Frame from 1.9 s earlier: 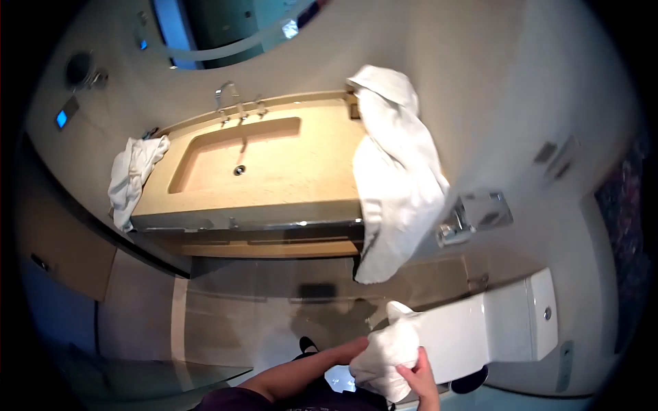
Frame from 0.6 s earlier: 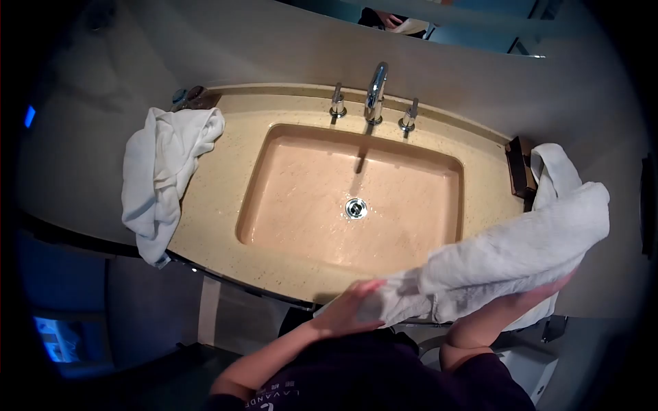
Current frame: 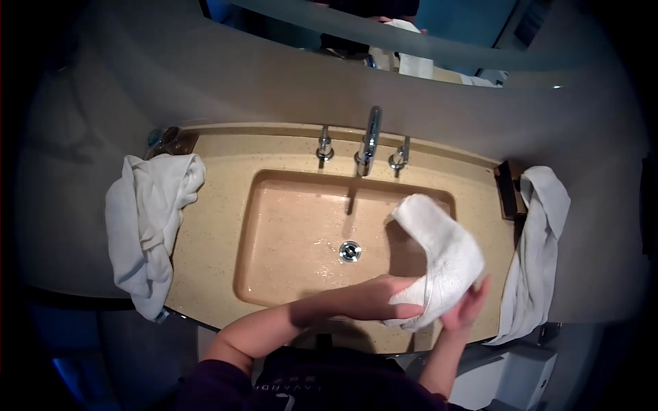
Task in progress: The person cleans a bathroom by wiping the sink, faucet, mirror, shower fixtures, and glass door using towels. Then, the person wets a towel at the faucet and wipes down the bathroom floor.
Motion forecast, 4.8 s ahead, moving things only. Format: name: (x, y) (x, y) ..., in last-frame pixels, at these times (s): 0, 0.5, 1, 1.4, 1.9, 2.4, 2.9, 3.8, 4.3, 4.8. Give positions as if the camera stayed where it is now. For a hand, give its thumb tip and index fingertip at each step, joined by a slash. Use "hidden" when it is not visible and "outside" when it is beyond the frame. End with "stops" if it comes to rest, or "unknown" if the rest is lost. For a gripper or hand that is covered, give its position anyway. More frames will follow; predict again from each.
white hand towel: (442, 262) (438, 233) (357, 202) (379, 242) (317, 217) (351, 244) (364, 278) (221, 155) (216, 263) (395, 267)
left hand: (421, 312)/(428, 292) (381, 243)/(380, 238) (273, 128)/(291, 127) (256, 269)/(270, 249) (216, 249)/(206, 226) (213, 246)/(208, 226) (211, 245)/(207, 225) unknown
right hand: (487, 273)/(468, 249) (465, 258)/(466, 235) (511, 223)/(512, 205) (469, 261)/(474, 256) (295, 212)/(310, 209) (353, 251)/(358, 231) (349, 309)/(359, 295) (225, 148)/(232, 121) (227, 298)/(219, 286) (404, 273)/(402, 256)

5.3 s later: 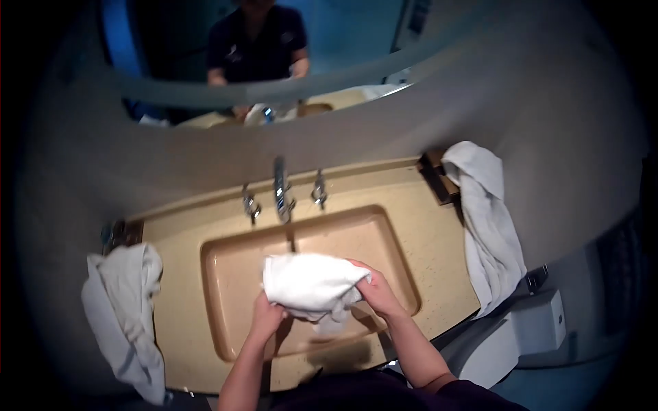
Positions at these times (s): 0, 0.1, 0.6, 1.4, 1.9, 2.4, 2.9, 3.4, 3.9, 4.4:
white hand towel: (311, 286) (311, 269) (238, 290) (303, 302) (271, 297) (243, 274) (243, 221) (229, 232) (241, 227) (243, 225)
left hand: (291, 297)/(289, 284) (269, 282)/(269, 274) (116, 299)/(125, 277) unknown
right hand: (350, 277)/(341, 264) (362, 265)/(355, 251) (444, 237)/(425, 221) (379, 277)/(362, 276) (312, 311)/(296, 311) (349, 270)/(341, 260) (255, 181)/(253, 194) (245, 227)/(245, 226) (252, 204)/(252, 199) (243, 220)/(247, 219)

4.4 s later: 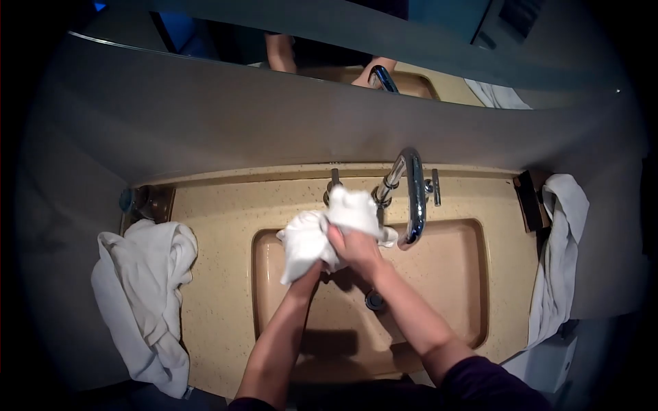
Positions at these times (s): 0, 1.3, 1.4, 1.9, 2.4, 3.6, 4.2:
white hand towel: (327, 228) (420, 220) (419, 221) (433, 212) (411, 213) (425, 246) (394, 194)
left hand: (326, 237)/(324, 236) (415, 220)/(415, 211) (411, 221)/(411, 211) (432, 215)/(434, 200) (390, 197)/(386, 192) (446, 232)/(445, 212) (397, 174)/(391, 164)
right hand: (332, 226)/(336, 222) (412, 216)/(411, 208) (405, 221)/(403, 212) (439, 192)/(431, 196) (425, 192)/(429, 190) (464, 247)/(457, 237) (396, 180)/(390, 174)

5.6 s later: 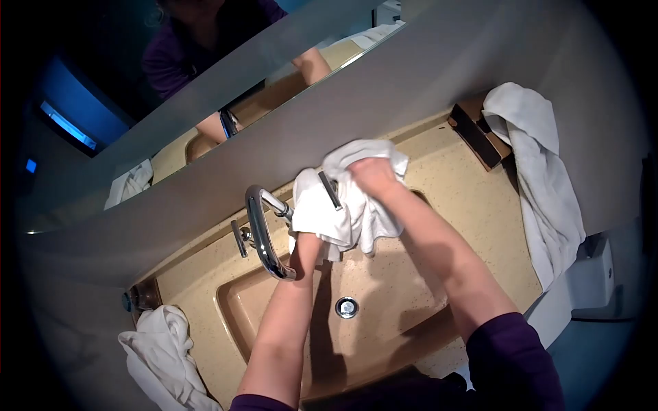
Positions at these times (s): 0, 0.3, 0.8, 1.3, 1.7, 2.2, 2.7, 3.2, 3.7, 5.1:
white hand towel: (344, 203) (347, 210) (368, 221) (391, 325) hidden (136, 221) outside (130, 205) outside (236, 398)
large crumpled white towel: (162, 360) (162, 360) (162, 360) (162, 360) (162, 360) (162, 360) (162, 360) (162, 360) (162, 360) (186, 380)
left hand: (336, 199)/(329, 197) (344, 202)/(335, 204) (339, 219)/(332, 216) (373, 310)/(368, 287) (246, 371)/(218, 353) (250, 370)/(219, 350) (249, 371)/(217, 352) (249, 371)/(219, 352) (249, 370)/(219, 352) (176, 407)/(152, 403)
right hand: (356, 170)/(351, 167) (349, 186)/(348, 188) (408, 190)/(401, 187) (448, 286)/(415, 271) unknown

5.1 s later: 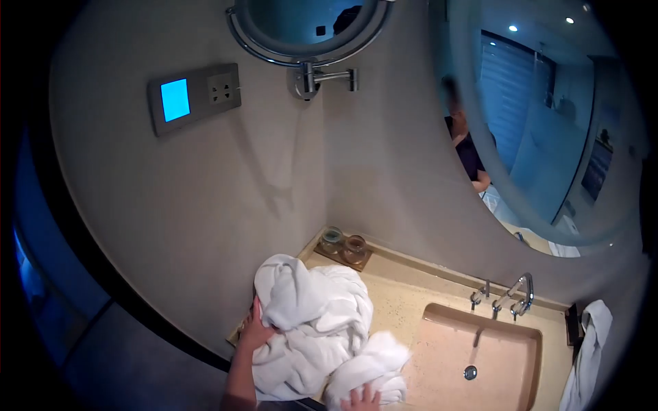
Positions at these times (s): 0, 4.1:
white hand towel: (370, 372) (446, 401)
large crumpled white towel: (308, 324) (354, 274)
left hand: (277, 328)/(252, 296) (348, 203)/(352, 199)
right hand: outside/(345, 396) outside/(453, 410)

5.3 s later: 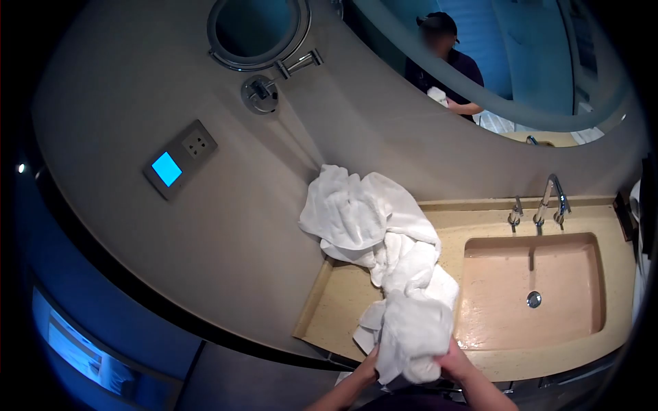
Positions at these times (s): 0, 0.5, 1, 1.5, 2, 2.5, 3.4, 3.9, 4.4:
white hand towel: (413, 337) (503, 351) (514, 385) (531, 345) (508, 256) (497, 227) (492, 235) (492, 264) (542, 295)
left hand: (397, 351)/(394, 334) (457, 339)/(463, 332) (486, 349)/(498, 351) (476, 290)/(493, 281) (489, 199)/(482, 187) (510, 208)/(513, 201) (501, 223)/(499, 216) (469, 247)/(477, 248) (526, 275)/(529, 279)
right hand: (432, 345)/(426, 324) (486, 365)/(494, 343) outside/(551, 385) unknown

